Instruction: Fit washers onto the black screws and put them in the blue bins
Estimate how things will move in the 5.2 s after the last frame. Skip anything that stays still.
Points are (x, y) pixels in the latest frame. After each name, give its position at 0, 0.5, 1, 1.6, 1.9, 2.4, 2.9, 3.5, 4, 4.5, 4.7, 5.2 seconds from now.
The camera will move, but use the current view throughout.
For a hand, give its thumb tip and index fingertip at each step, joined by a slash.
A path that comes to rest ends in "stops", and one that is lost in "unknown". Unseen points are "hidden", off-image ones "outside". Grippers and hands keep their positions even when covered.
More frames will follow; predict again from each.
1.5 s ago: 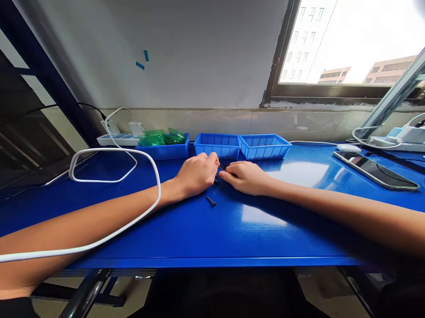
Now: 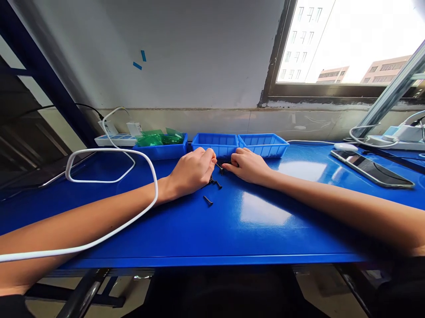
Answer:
black screw: (218, 166) (205, 147) (248, 218) (252, 250) (233, 195) (233, 216) (240, 230) (221, 177) (216, 170) (222, 176) (223, 174) (225, 173)
pile of black screws: (216, 178) (216, 178) (201, 167) (194, 161) (208, 164) stops
left hand: (212, 161)/(211, 163) (196, 139)/(196, 145) (241, 200)/(236, 209) (250, 234)/(246, 239) (228, 186)/(226, 194) (231, 205)/(227, 211) (230, 208)/(232, 213) (222, 175)/(216, 182) (216, 163)/(211, 170) (219, 169)/(218, 174) (218, 166)/(217, 173) (224, 175)/(218, 179)
right hand: (222, 165)/(232, 168) (194, 282)/(166, 238) (210, 210)/(199, 187) (192, 192)/(185, 173) (227, 181)/(230, 186) (223, 184)/(225, 186) (224, 179)/(224, 182) (225, 177)/(230, 183) (224, 179)/(227, 181) (223, 183)/(226, 183) (224, 179)/(228, 184) (227, 172)/(231, 179)

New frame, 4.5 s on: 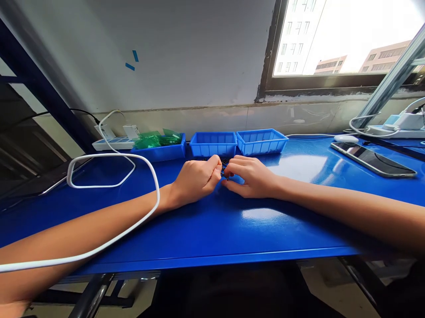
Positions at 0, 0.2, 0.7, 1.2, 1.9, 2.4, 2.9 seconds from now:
black screw: (222, 175) (223, 173) (225, 171) (225, 168) (225, 164) (226, 158) (228, 140)
left hand: (218, 168)/(218, 173) (218, 165)/(217, 172) (224, 174)/(218, 178) (223, 171)/(221, 170) (217, 164)/(217, 164) (217, 161)/(217, 157) (224, 174)/(224, 172)
right hand: (223, 182)/(227, 182) (224, 178)/(229, 182) (227, 170)/(231, 177) (229, 169)/(229, 170) (229, 167)/(229, 165) (234, 158)/(232, 158) (233, 138)/(233, 137)

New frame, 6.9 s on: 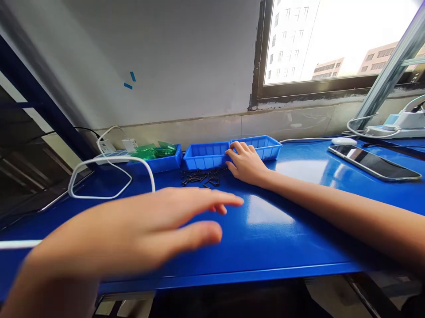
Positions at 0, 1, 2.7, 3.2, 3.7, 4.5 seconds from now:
right hand: (227, 163)/(225, 158) (206, 185)/(205, 183) (213, 182)/(211, 184) (213, 182)/(211, 185) (213, 177)/(212, 180) (213, 176)/(213, 179)

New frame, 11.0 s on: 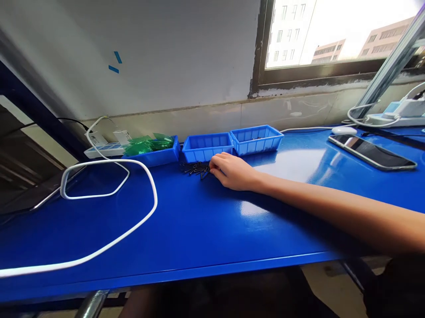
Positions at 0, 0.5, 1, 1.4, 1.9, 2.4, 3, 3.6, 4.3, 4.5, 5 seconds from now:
right hand: (211, 170)/(212, 173) (212, 170)/(212, 173) (214, 167)/(212, 169) (218, 161)/(216, 163) (217, 164)/(216, 165) (218, 164)/(217, 166) (218, 166)/(217, 166) (218, 166)/(217, 166) (218, 166)/(217, 167) (218, 167)/(217, 166) (219, 163)/(218, 164)

